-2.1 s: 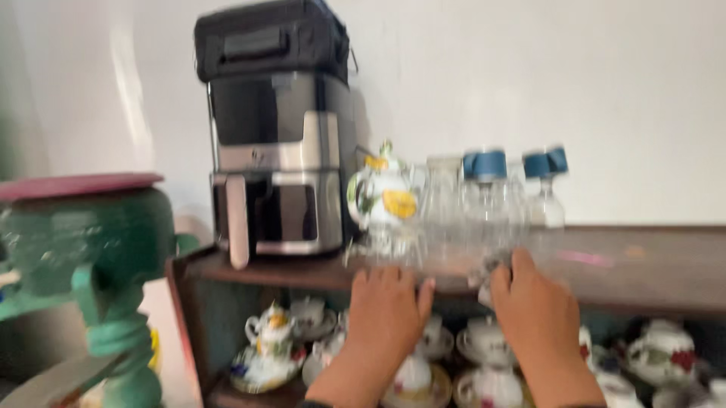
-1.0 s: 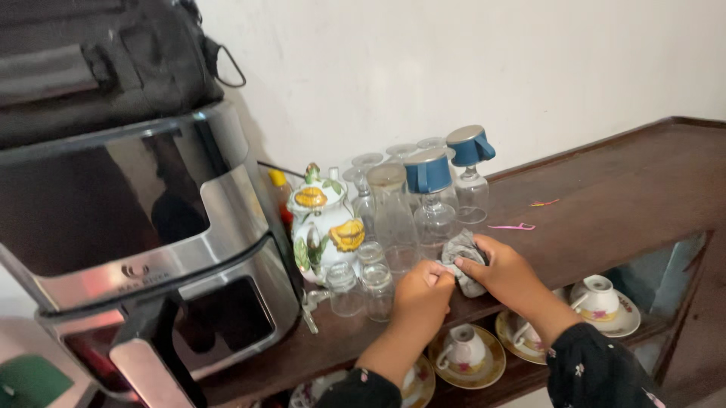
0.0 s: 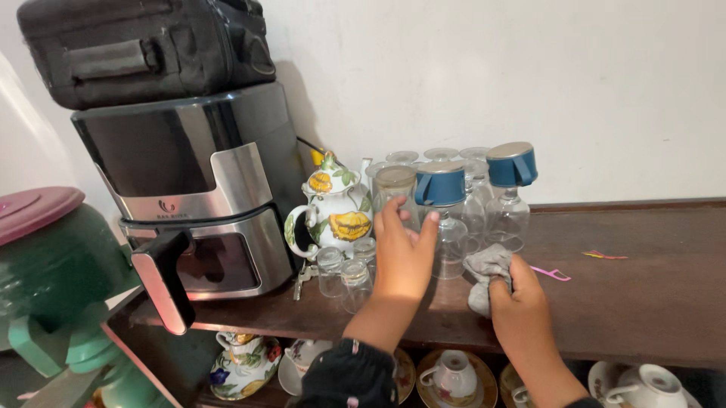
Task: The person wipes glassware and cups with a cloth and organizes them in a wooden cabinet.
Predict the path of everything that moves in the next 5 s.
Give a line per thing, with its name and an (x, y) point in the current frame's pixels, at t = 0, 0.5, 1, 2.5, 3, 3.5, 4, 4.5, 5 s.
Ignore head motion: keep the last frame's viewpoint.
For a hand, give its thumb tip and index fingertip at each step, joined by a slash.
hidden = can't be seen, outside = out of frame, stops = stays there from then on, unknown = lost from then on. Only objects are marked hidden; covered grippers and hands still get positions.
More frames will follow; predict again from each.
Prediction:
grey wiping cloth: (487, 273) (480, 276) (498, 271) outside outside outside outside outside outside
blue mug with steel base: (440, 184) (449, 181) (448, 171) outside outside outside outside outside outside
left hand: (435, 219)/(406, 200) (440, 189)/(429, 193) (434, 197)/(431, 200) outside outside outside outside outside outside
right hand: (495, 277)/(484, 259) (486, 283)/(480, 260) (498, 274)/(512, 253) outside outside outside outside outside outside

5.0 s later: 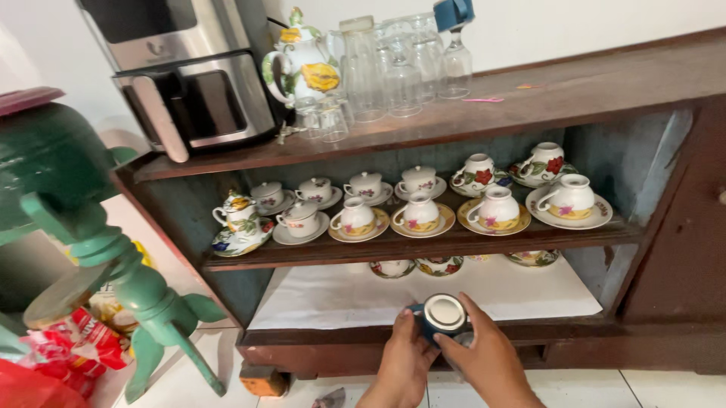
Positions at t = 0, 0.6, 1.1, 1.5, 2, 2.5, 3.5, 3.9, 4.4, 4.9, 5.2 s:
grey wiping cloth: (482, 349) (530, 334) hidden hidden hidden hidden hidden hidden (453, 5) outside outside
blue mug with steel base: (442, 318) (511, 317) (536, 292) (531, 279) (528, 266) (528, 266) (554, 271) stops
blue mug with steel base: (453, 12) (453, 12) (453, 12) (453, 12) (453, 12) (453, 12) (453, 12) (453, 12) (453, 12) (436, 11) outside
left hand: (404, 313)/(420, 306) (490, 326)/(477, 310) (472, 315)/(472, 302) (467, 318)/(468, 307) (463, 318)/(465, 307) (464, 321)/(465, 309) (479, 288)/(486, 280) (423, 120)/(428, 110) (405, 69)/(407, 59) (404, 79)/(406, 70) (403, 66)/(405, 58)
right hand: (436, 336)/(464, 291) (512, 334)/(533, 305) (530, 304)/(547, 282) (528, 289)/(539, 271) (532, 278)/(532, 261) (533, 275)/(532, 261) (529, 253)/(541, 263) (471, 82)/(480, 84) (429, 4)/outside (443, 7)/(448, 23) outside

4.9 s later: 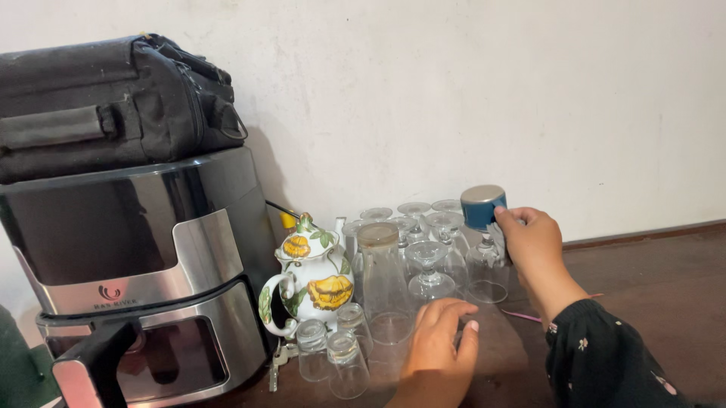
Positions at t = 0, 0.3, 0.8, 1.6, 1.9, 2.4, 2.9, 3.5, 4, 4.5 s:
grey wiping cloth: (537, 226) (548, 226) outside hidden hidden hidden hidden hidden hidden hidden
blue mug with steel base: (483, 207) (510, 182) outside hidden hidden hidden hidden hidden hidden hidden
left hand: (471, 325)/(471, 309) (475, 318)/(474, 302) outside unknown
right hand: (496, 211)/(499, 224) (522, 208)/(519, 215) outside unknown

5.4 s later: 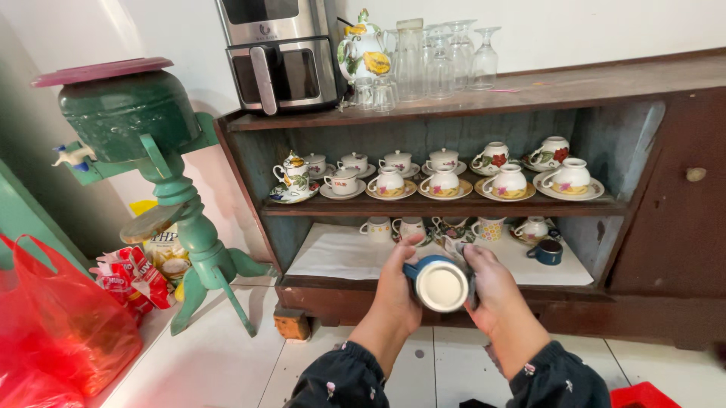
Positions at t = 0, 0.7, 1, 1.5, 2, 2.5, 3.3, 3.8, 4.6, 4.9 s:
grey wiping cloth: (457, 253) (458, 246) (464, 285) (488, 276) (499, 269) hidden hidden hidden hidden hidden
blue mug with steel base: (440, 283) (434, 268) (438, 275) (484, 266) (500, 258) (492, 253) (504, 241) (502, 244) stops
left hand: (411, 247)/(419, 234) (394, 248)/(434, 245) (400, 261)/(431, 259) (463, 250)/(472, 259) (464, 269)/(457, 259) (460, 265)/(459, 259) (468, 273)/(462, 263) stops
right hand: (468, 242)/(458, 240) (453, 280)/(453, 256) (468, 286)/(469, 268) (480, 263)/(500, 238) (495, 254)/(516, 240) (495, 250)/(502, 237) (503, 255)/(503, 234) (502, 262)/(503, 241) (503, 250)/(500, 235) (503, 250)/(502, 236)

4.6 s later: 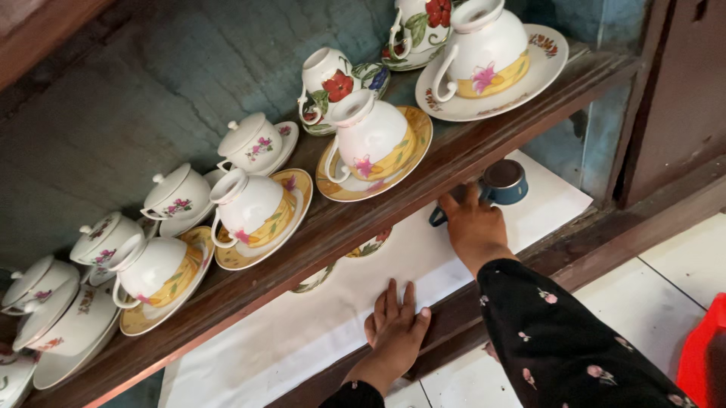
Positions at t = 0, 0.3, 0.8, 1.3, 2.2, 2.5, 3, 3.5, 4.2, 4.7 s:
grey wiping cloth: hidden hidden hidden hidden hidden hidden (514, 194) (484, 224) (347, 296) (326, 288)
blue mug with steel base: (447, 209) (448, 206) (456, 204) (457, 204) (458, 203) (459, 202) (466, 198) stops
right hand: (459, 218)/(443, 193) (461, 220)/(447, 196) (466, 227)/(477, 197) (469, 225)/(483, 192) (464, 230)/(461, 192) (461, 227)/(459, 195) (511, 202)/(529, 174) (498, 243)/(492, 227) (356, 303)/(362, 301) (326, 286)/(331, 284)

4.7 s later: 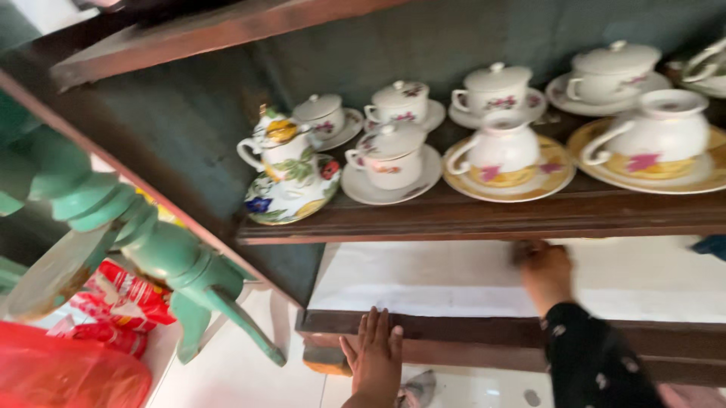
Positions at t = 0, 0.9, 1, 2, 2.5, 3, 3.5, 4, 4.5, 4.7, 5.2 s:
grey wiping cloth: (523, 253) (397, 256) (415, 248) (360, 383) outside outside (652, 311) (639, 290) hidden hidden hidden
left hand: (397, 328)/(382, 309) (332, 320)/(320, 298) (329, 318)/(319, 299) (358, 387)/(345, 373) (461, 393)/(445, 386) outside/(517, 397) unknown
right hand: (526, 251)/(528, 252) (399, 268)/(402, 266) (410, 247)/(415, 242) (373, 371)/(370, 362) (475, 396)/(475, 375) outside (647, 315)/(648, 252) (661, 287)/(679, 266) unknown

